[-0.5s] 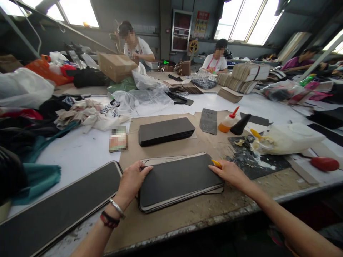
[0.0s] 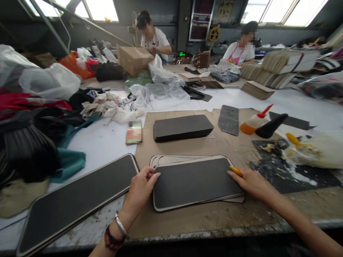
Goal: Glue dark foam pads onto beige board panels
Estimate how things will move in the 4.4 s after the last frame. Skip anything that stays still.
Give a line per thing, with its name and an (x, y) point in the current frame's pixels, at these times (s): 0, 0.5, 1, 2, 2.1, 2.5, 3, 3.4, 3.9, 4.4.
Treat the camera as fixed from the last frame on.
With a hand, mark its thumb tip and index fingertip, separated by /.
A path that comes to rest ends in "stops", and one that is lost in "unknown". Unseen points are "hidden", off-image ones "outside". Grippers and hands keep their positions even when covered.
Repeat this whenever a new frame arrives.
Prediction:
dark foam pad: (196, 183) (196, 181) (199, 182) (180, 186) (179, 186) (179, 187) (181, 186) (185, 183) (179, 188) (179, 187)
beige board panel: (196, 184) (195, 184) (199, 186) (182, 189) (182, 189) (182, 191) (181, 192) (183, 189) (180, 193) (181, 193)
yellow-handled glue brush: (237, 172) (234, 170) (235, 170) (222, 168) (221, 168) (221, 168) (231, 170) stops
left hand: (158, 173)/(155, 174) (155, 184)/(152, 183) (158, 185)/(156, 186) (151, 192)/(145, 193) (151, 191)/(144, 193) (150, 190)/(146, 194) (149, 191)/(147, 197) (146, 189)/(143, 197) (150, 194)/(146, 200) (150, 193)/(147, 198)
right hand: (229, 172)/(232, 177) (229, 171)/(230, 174) (229, 171)/(231, 174) (217, 170)/(221, 172) (217, 170)/(221, 172) (217, 169)/(220, 172) (223, 172)/(228, 177) (221, 172)/(229, 179) (220, 175)/(228, 179) (220, 176)/(230, 179)

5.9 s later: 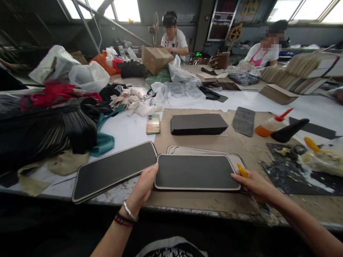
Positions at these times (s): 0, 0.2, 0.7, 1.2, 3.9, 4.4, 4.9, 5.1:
dark foam pad: (196, 172) (198, 173) (196, 173) (181, 165) hidden (114, 168) stops
beige board panel: (196, 173) (198, 174) (196, 174) (182, 166) hidden (114, 169) stops
yellow-handled glue brush: (244, 173) (246, 174) (246, 174) (229, 160) (341, 151) (333, 159) (256, 163) (224, 165)
left hand: (163, 164)/(167, 168) (165, 167)/(167, 170) (166, 169)/(167, 170) (136, 164)/(140, 167) unknown
right hand: (230, 175)/(239, 181) (230, 175)/(240, 182) (232, 175)/(241, 182) (212, 163)/(222, 168) (332, 153)/(331, 153) (319, 156)/(325, 162) unknown

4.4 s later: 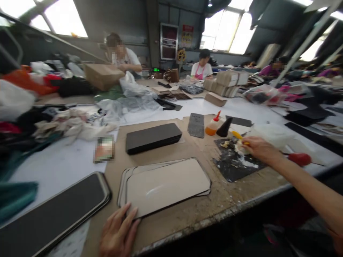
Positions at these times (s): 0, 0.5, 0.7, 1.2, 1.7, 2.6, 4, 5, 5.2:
yellow-handled glue brush: (246, 144) (199, 166) (172, 178) (187, 171) (173, 171) (204, 195) (204, 162) (163, 191) (189, 172)

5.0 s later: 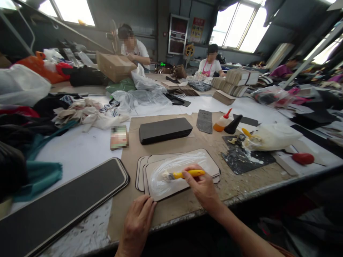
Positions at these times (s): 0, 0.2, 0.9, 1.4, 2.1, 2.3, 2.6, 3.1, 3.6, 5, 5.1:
yellow-handled glue brush: (183, 175) (205, 161) (237, 154) (185, 129) (184, 126) (184, 125) (193, 115) (233, 133) (219, 160) (215, 159) (218, 159)
dark foam pad: (165, 128) (165, 128) (165, 128) (166, 127) (166, 124) (164, 117) (166, 108) (181, 122) (184, 172) (180, 171) (183, 171)
right hand: (188, 172)/(188, 173) (203, 158)/(204, 159) (234, 150)/(233, 152) (185, 130)/(184, 130) (182, 130)/(185, 130) (185, 125)/(184, 126) (191, 116)/(190, 116) (219, 121)/(219, 120) (212, 163)/(214, 165) (211, 161)/(215, 164) (213, 162)/(217, 163)

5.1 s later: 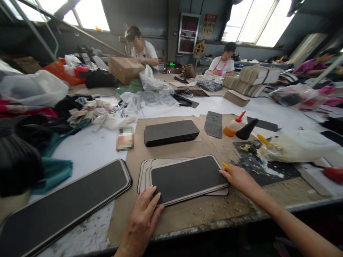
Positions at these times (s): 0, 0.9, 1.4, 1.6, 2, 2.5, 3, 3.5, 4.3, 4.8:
yellow-handled glue brush: (226, 167) (216, 167) (213, 167) (214, 167) (215, 167) (217, 170) (215, 170) (213, 170) (213, 170) (215, 170)
dark foam pad: (187, 178) (171, 182) (170, 184) (170, 184) (173, 181) (171, 185) (173, 184) stops
beige board panel: (187, 180) (171, 183) (170, 186) (170, 185) (173, 182) (171, 187) (173, 185) stops
left hand: (158, 206)/(160, 195) (136, 194)/(136, 200) (140, 195)/(138, 196) (140, 195)/(138, 197) (135, 186)/(134, 196) (140, 191)/(137, 196) (141, 187)/(137, 196) (136, 186)/(133, 197) (138, 187)/(136, 196) (140, 188)/(135, 197)
right hand: (221, 171)/(225, 172) (210, 171)/(213, 176) (208, 172)/(212, 174) (207, 172)/(212, 174) (209, 171)/(213, 177) (206, 174)/(216, 178) (207, 173)/(211, 178) stops

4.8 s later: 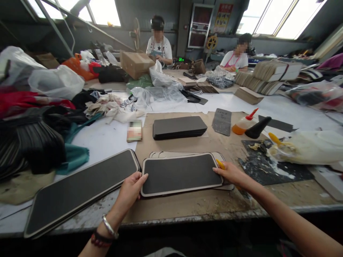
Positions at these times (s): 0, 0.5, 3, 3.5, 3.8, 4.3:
yellow-handled glue brush: (221, 166) (191, 158) (287, 143) (299, 149) (261, 156) (179, 172)
dark foam pad: (181, 174) (140, 168) (81, 188) stops
beige board panel: (181, 176) (140, 170) (81, 190) stops
left hand: (149, 175)/(144, 183) (88, 187)/(88, 198) unknown
right hand: (214, 168)/(217, 173) (174, 153)/(180, 157) (285, 145)/(284, 145) (287, 145)/(292, 152) unknown

